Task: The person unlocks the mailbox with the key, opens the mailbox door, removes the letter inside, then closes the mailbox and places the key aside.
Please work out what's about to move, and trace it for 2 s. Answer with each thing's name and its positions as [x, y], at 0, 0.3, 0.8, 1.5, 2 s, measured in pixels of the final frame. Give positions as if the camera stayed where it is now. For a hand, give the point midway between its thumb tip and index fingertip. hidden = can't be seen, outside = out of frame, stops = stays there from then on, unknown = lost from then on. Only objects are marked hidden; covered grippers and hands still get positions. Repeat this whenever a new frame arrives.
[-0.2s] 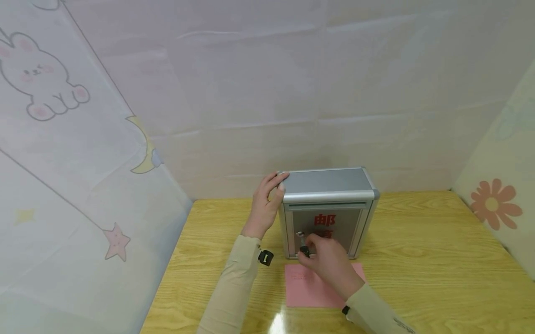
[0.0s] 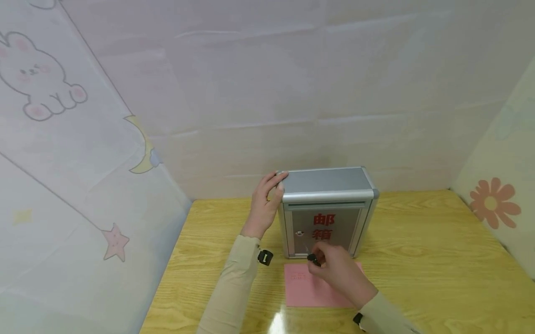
bunch of black-headed keys: [313, 258] [342, 267] [375, 262] [381, 267] [381, 268]
right hand: [316, 263] [345, 272] [380, 265] [391, 269] [391, 271]

